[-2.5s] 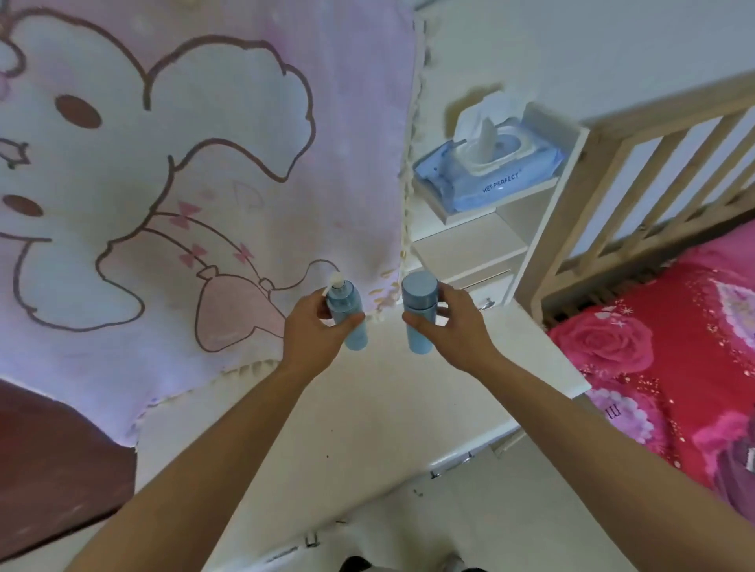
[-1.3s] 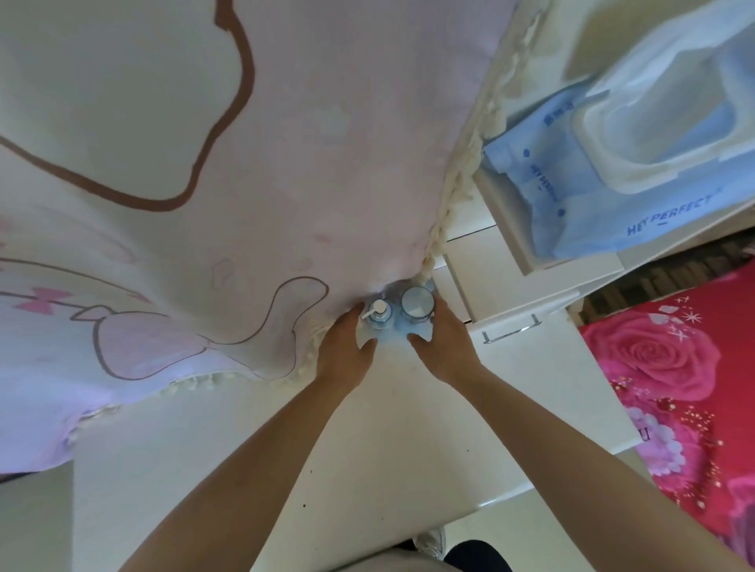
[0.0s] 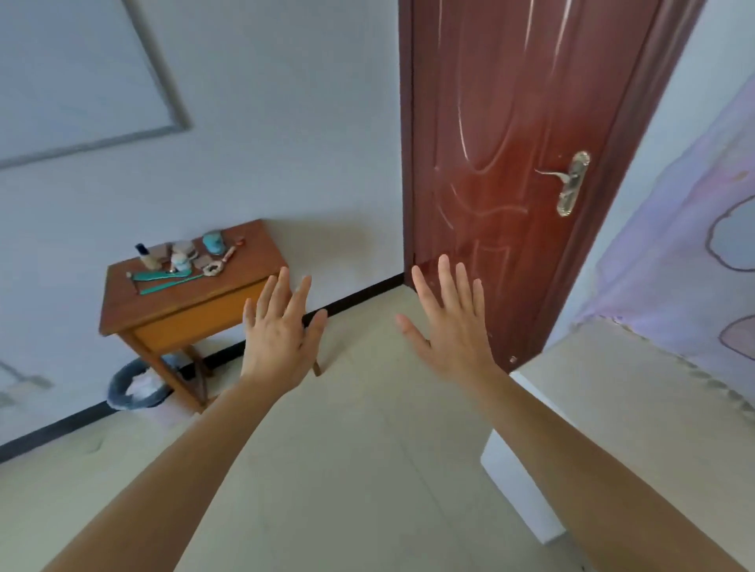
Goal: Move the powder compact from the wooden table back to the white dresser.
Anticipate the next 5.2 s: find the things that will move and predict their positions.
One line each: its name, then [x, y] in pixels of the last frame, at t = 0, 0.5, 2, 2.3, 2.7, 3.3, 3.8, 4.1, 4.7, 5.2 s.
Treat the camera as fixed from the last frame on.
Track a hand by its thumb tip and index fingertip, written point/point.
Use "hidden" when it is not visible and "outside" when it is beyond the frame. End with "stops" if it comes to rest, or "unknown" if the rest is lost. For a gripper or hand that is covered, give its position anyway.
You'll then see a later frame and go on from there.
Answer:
round pink powder compact: [184, 248] [184, 248] [184, 248] [190, 250] [184, 229] [228, 150] [327, 170] [414, 241] [720, 332] outside
round teal jar: [214, 242] [214, 242] [214, 242] [211, 242] [210, 226] [264, 166] [351, 202] [438, 291] outside outside
left hand: [320, 310]/[306, 277] [103, 284]/[85, 257] [178, 231]/[176, 222] [193, 253]/[192, 240] [189, 233]/[181, 220] [237, 160]/[232, 137] [329, 182]/[341, 152] [409, 258]/[438, 218] [716, 355]/[739, 328] outside
right hand: [402, 312]/[419, 271] [178, 278]/[194, 234] [199, 238]/[203, 220] [208, 249]/[209, 233] [204, 233]/[208, 219] [254, 170]/[269, 155] [336, 203]/[363, 181] [414, 290]/[463, 270] [719, 418]/outside outside

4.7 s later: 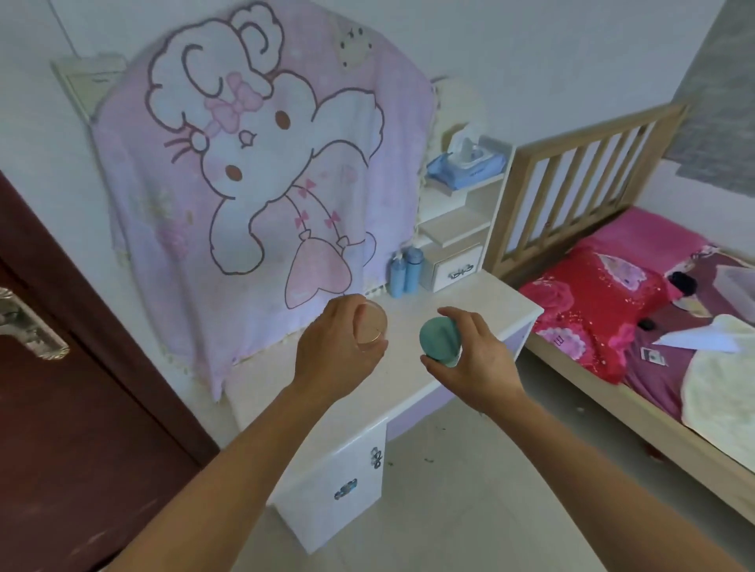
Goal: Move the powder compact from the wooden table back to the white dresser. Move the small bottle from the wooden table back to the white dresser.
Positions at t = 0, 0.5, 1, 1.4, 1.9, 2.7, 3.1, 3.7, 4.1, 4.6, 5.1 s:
round pink powder compact: [368, 323] [411, 255] [417, 284] [414, 296] [409, 300] stops
round teal jar: [440, 339] [464, 259] [439, 281] [428, 292] stops
left hand: [388, 336]/[366, 311] [424, 261]/[408, 246] [428, 289]/[413, 278] [423, 304]/[410, 290] [422, 300]/[406, 288] [229, 323]/[165, 324] unknown
right hand: [424, 358]/[442, 309] [450, 269]/[469, 247] [437, 289]/[442, 276] [428, 297]/[429, 286] [430, 298]/[425, 285] [252, 280]/[220, 258] unknown

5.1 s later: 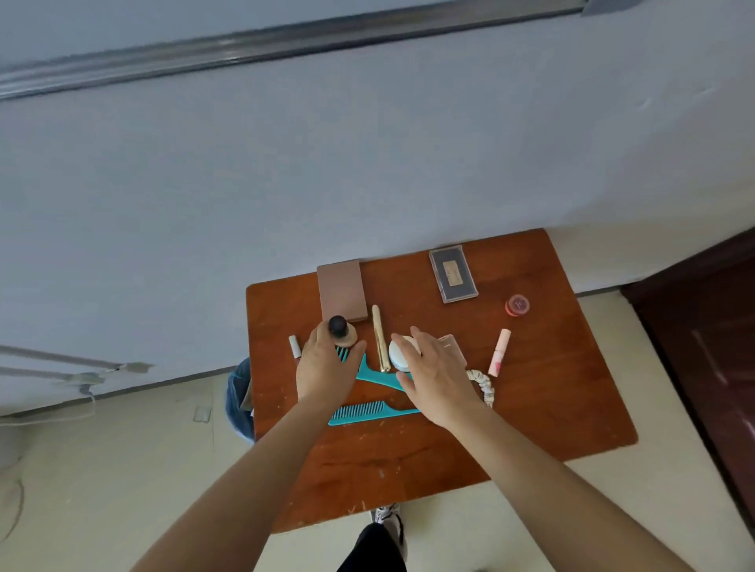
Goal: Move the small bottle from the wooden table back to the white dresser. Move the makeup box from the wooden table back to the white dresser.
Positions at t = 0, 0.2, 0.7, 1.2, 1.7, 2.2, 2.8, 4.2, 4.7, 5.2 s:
small foundation bottle with black cap: [341, 330] [347, 324] outside hidden hidden hidden hidden hidden hidden hidden
small white jar: [402, 353] [410, 343] outside hidden hidden hidden hidden hidden hidden hidden
left hand: [362, 341]/[336, 323] [365, 326]/[349, 318] outside unknown
right hand: [395, 372]/[394, 331] [403, 365]/[407, 327] outside unknown

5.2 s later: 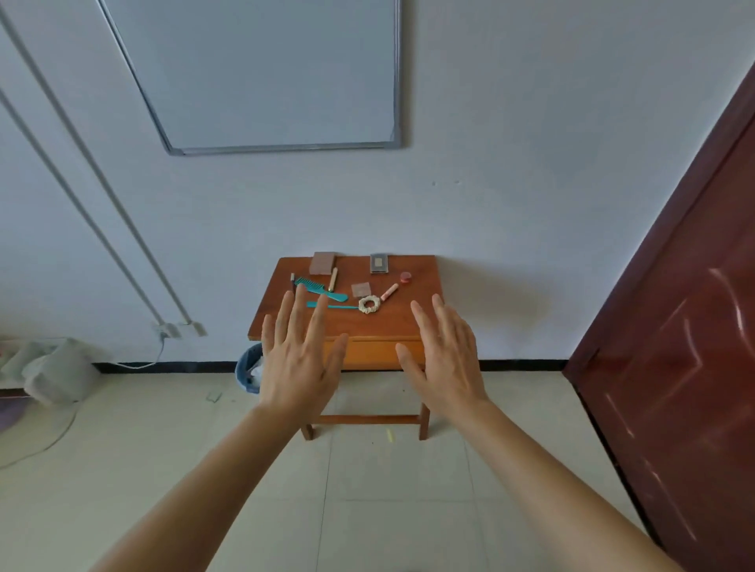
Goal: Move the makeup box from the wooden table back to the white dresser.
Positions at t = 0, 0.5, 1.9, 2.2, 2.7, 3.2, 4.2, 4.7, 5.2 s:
pinkish-brown makeup box: [322, 263] [322, 263] [323, 254] [321, 251] [367, 183] [511, 207] hidden hidden outside
dark makeup case with clear lid: [379, 263] [379, 263] [378, 260] [372, 263] [423, 205] [568, 278] hidden hidden hidden
slim gold cosmetic tube: [333, 280] [333, 280] [347, 274] [346, 259] hidden hidden hidden hidden hidden
left hand: [341, 334]/[322, 294] [331, 230]/[313, 205] [334, 262]/[323, 250] [332, 260]/[321, 247] [374, 205]/[368, 179] [504, 232]/[523, 206] unknown
right hand: [402, 342]/[418, 303] [376, 233]/[389, 211] [368, 266]/[372, 257] [364, 270]/[372, 256] [411, 216]/[424, 200] [531, 281]/[569, 259] unknown

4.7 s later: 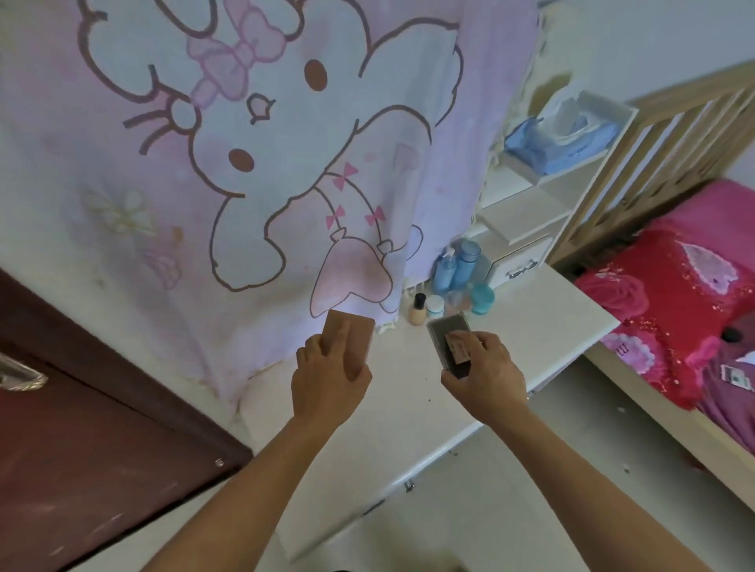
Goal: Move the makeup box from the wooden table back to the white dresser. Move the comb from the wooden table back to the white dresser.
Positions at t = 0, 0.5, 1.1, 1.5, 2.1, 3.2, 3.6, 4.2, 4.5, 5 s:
pinkish-brown makeup box: [348, 340] [368, 364] [371, 364] [365, 340] hidden hidden hidden hidden hidden hidden
dark makeup case with clear lid: [452, 343] [419, 345] [416, 347] [397, 323] hidden hidden hidden hidden hidden hidden
left hand: [363, 365]/[340, 323] [386, 375]/[357, 362] [403, 388]/[381, 379] [395, 372]/[375, 348] [234, 401]/[205, 391] unknown
right hand: [446, 372]/[454, 337] [425, 362]/[419, 347] [436, 380]/[429, 366] [407, 356]/[400, 333] [292, 340]/[274, 337] unknown

